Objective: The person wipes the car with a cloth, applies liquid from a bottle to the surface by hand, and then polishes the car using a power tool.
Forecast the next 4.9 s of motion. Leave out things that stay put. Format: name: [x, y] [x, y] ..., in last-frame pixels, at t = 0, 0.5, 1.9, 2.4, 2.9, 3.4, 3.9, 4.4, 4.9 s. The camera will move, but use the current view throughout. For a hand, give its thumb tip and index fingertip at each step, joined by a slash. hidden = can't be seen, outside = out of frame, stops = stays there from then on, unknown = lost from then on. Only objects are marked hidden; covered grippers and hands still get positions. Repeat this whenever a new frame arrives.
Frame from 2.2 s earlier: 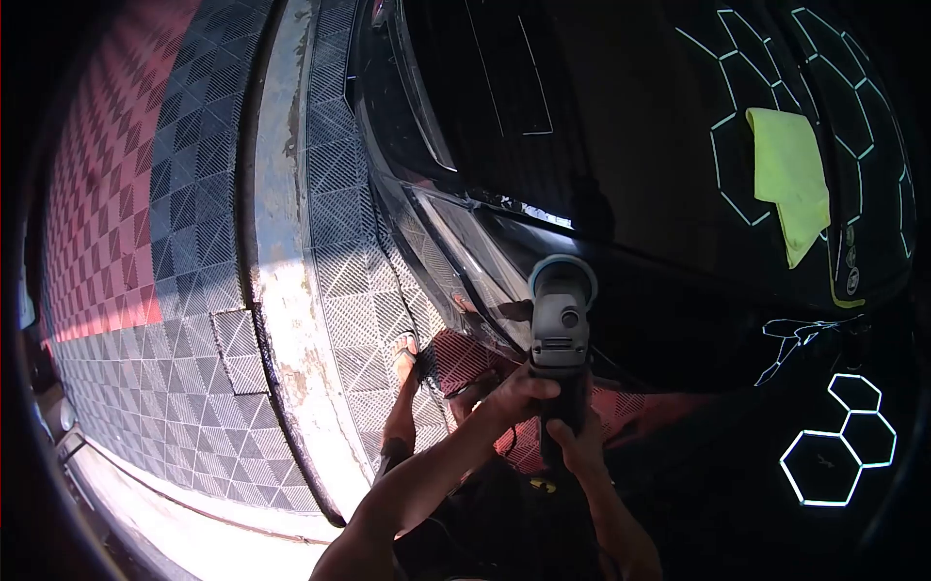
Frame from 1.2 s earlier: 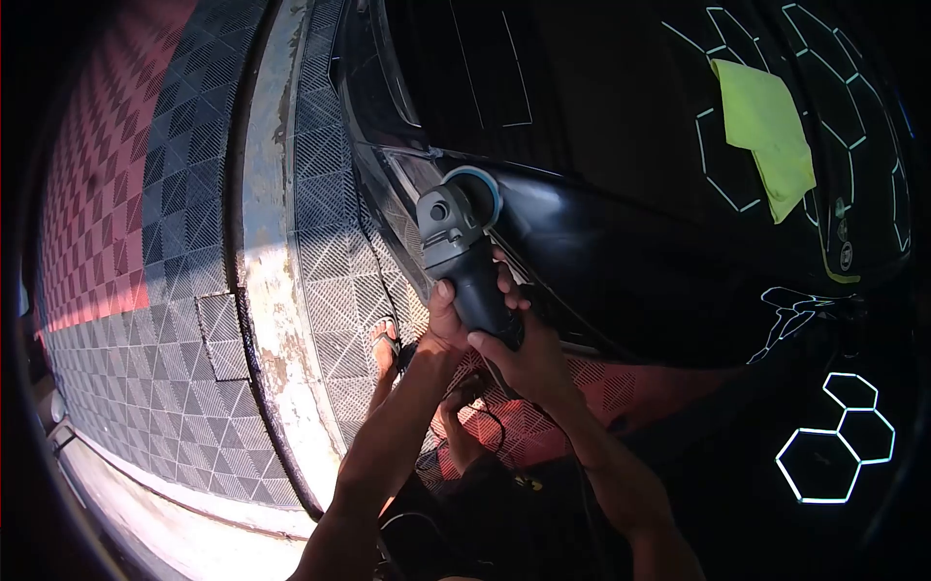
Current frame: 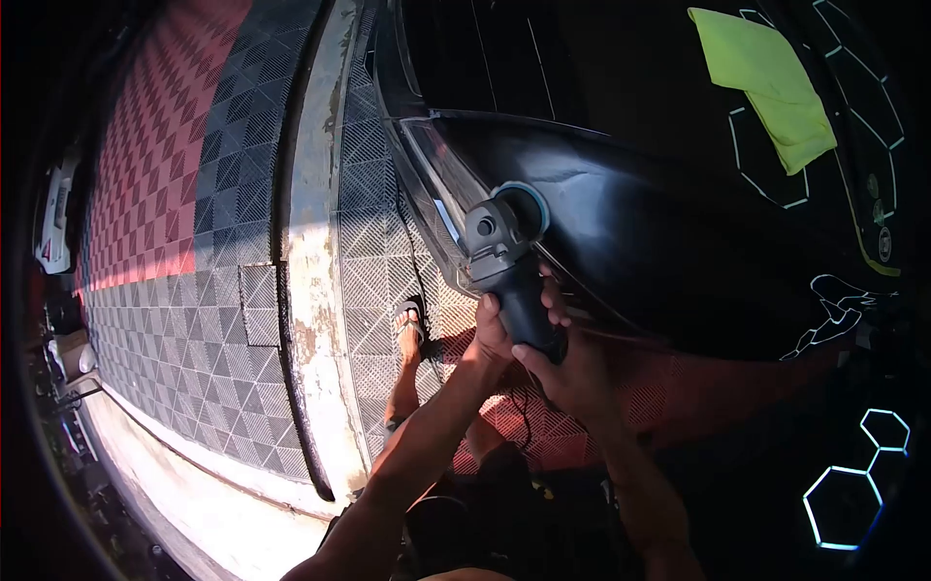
gray and black electric polisher: [509, 273] [578, 353] [642, 323] [650, 344] [549, 235] [507, 207] [646, 276] [736, 281] [549, 221]
left hand: [483, 300]/[545, 268] [560, 392]/[612, 351] [631, 345]/[655, 323] [647, 374]/[663, 353] [549, 252]/[597, 245] [484, 209]/[542, 217] [659, 292]/[675, 290] [756, 301]/[750, 307] [545, 238]/[595, 234]
right hand: [521, 351]/[552, 307] [575, 427]/[599, 399] [614, 399]/[593, 380] [624, 413]/[598, 395] [535, 322]/[559, 303] [487, 289]/[515, 284] [622, 362]/[607, 349] [734, 357]/[674, 352] [539, 322]/[561, 303]

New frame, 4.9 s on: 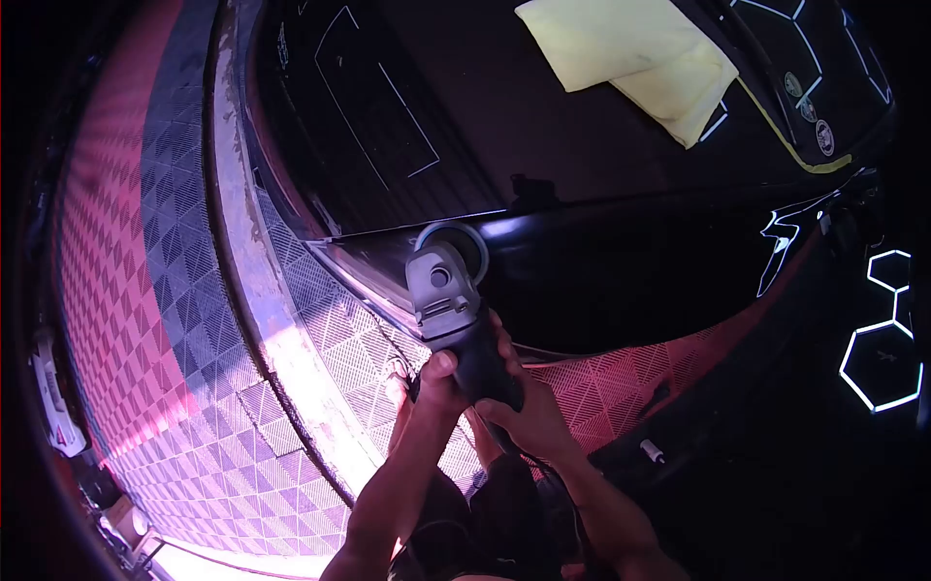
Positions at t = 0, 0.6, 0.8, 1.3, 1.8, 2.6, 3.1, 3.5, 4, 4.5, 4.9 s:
gray and black electric polisher: [454, 320] [647, 310] [541, 335] [612, 350] [642, 343] [567, 392] [565, 401] [576, 402] [586, 400] [570, 396] [614, 395]
left hand: [446, 362]/[497, 318] [660, 343]/[663, 328] [550, 373]/[578, 340] [625, 386]/[632, 359] [660, 378]/[661, 360] [574, 437]/[571, 412] [575, 439]/[574, 415] [583, 442]/[579, 421] [593, 440]/[588, 415] [573, 436]/[573, 416] [624, 436]/[618, 417]
right hand: [481, 406]/[500, 368] [651, 391]/[604, 375] [549, 413]/[548, 384] [612, 424]/[584, 409] [641, 417]/[605, 406] [525, 444]/[493, 412] [534, 450]/[495, 412] [543, 452]/[501, 411] [552, 446]/[508, 410] [540, 448]/[498, 412] [578, 436]/[532, 407]

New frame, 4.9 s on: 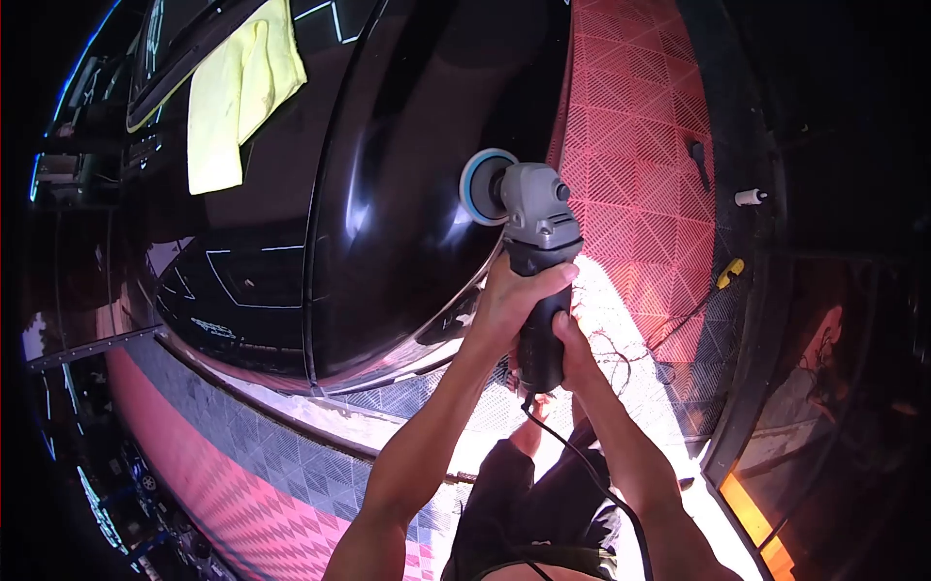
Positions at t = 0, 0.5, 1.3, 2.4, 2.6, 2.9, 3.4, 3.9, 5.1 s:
gray and black electric polisher: [540, 247] [479, 337] [507, 302] [463, 334] [463, 330] [450, 337] [487, 241] [440, 268] [456, 158]
left hand: [569, 274]/[564, 259] [500, 377]/[498, 345] [534, 340]/[527, 317] [489, 377]/[480, 341] [492, 373]/[483, 337] [484, 377]/[482, 336] [512, 261]/[526, 251] [445, 301]/[473, 266] [477, 146]/[478, 110]
right hand: [561, 313]/[517, 328] [494, 402]/[482, 363] [517, 374]/[479, 361] [475, 402]/[450, 369] [477, 400]/[454, 361] [467, 405]/[459, 400] [529, 318]/[503, 332] [495, 341]/[505, 327] [546, 166]/[546, 153]

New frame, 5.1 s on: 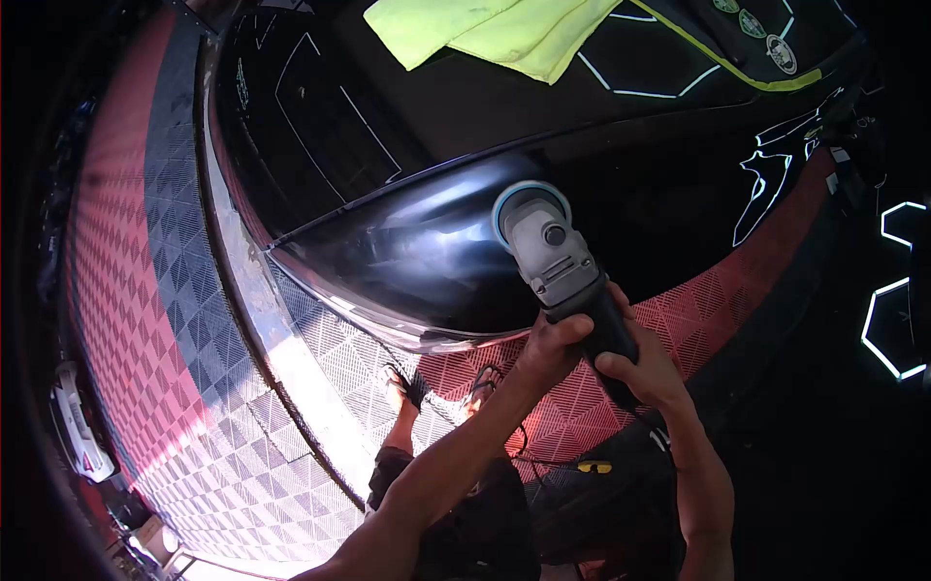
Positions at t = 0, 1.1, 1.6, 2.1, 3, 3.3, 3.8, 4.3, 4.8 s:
gray and black electric polisher: [564, 283] [536, 245] [364, 273] [293, 296] [275, 297] [303, 318] [315, 321] [308, 319] [363, 328]
left hand: [594, 324]/[616, 285] [539, 282]/[571, 239] [340, 304]/[385, 269] [275, 316]/[308, 279] [258, 323]/[290, 288] [275, 346]/[310, 308] [292, 353]/[320, 314] [290, 348]/[322, 310] [326, 363]/[369, 305]
right hand: [600, 359]/[604, 331] [585, 330]/[589, 311] [409, 345]/[441, 312] [316, 344]/[341, 311] [295, 352]/[323, 314] [326, 375]/[359, 333] [340, 382]/[376, 338] [328, 381]/[355, 343] [389, 396]/[421, 353]

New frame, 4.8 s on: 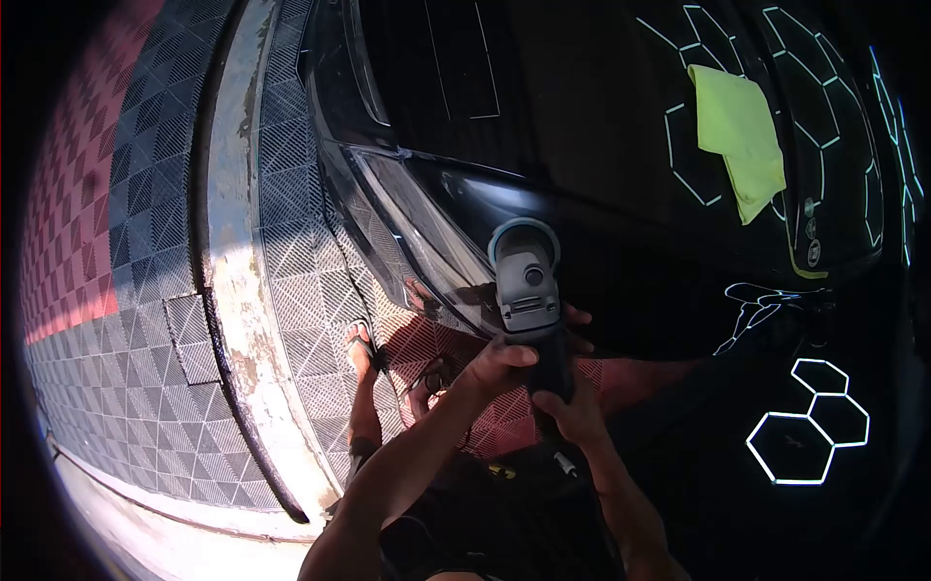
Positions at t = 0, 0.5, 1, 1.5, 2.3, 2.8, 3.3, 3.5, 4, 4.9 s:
gray and black electric polisher: [531, 320] [548, 303] [608, 331] [538, 315] [539, 366] [487, 324] [474, 313] [440, 282] [479, 313] [408, 236]
left hand: [532, 359]/[573, 306] [563, 340]/[587, 296] [620, 369]/[633, 342] [542, 355]/[576, 314] [536, 405]/[570, 360] [475, 364]/[520, 323] [459, 352]/[512, 314] [422, 320]/[485, 284] [457, 355]/[515, 315] [374, 259]/[447, 232]
right hand: [530, 395]/[549, 356] [557, 383]/[561, 360] [600, 405]/[586, 383] [547, 390]/[556, 357] [540, 431]/[559, 389] [495, 402]/[519, 357] [481, 392]/[505, 356] [451, 364]/[477, 326] [482, 391]/[507, 356] [415, 319]/[445, 283]

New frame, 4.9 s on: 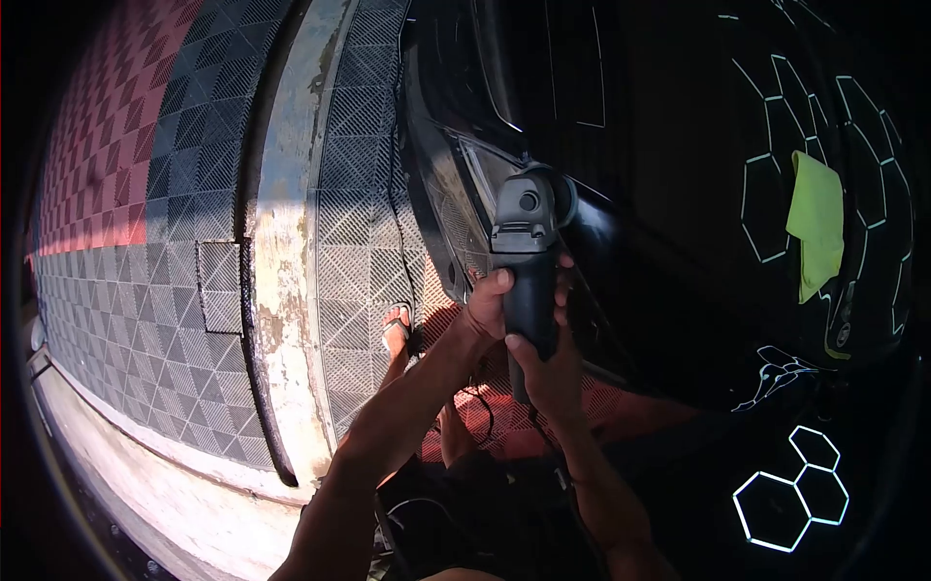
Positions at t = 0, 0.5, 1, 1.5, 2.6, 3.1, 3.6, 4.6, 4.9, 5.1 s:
gray and black electric polisher: [527, 254] [591, 306] [642, 335] [700, 365] [697, 394] [640, 402] [624, 419] [589, 396] [601, 410] [590, 387]
left hand: [500, 275]/[567, 260] [586, 343]/[628, 318] [656, 376]/[673, 347] [716, 401]/[716, 373] [709, 425]/[708, 397] [654, 447]/[663, 414] [626, 460]/[633, 422] [583, 443]/[601, 413] [587, 446]/[601, 406] [595, 440]/[614, 406]
right hand: [515, 338]/[544, 305] [570, 382]/[578, 356] [612, 412]/[610, 382] [668, 429]/[653, 405] [674, 449]/[653, 429] [616, 461]/[616, 427] [597, 469]/[594, 434] [572, 452]/[564, 403] [578, 458]/[572, 410] [554, 435]/[560, 398]

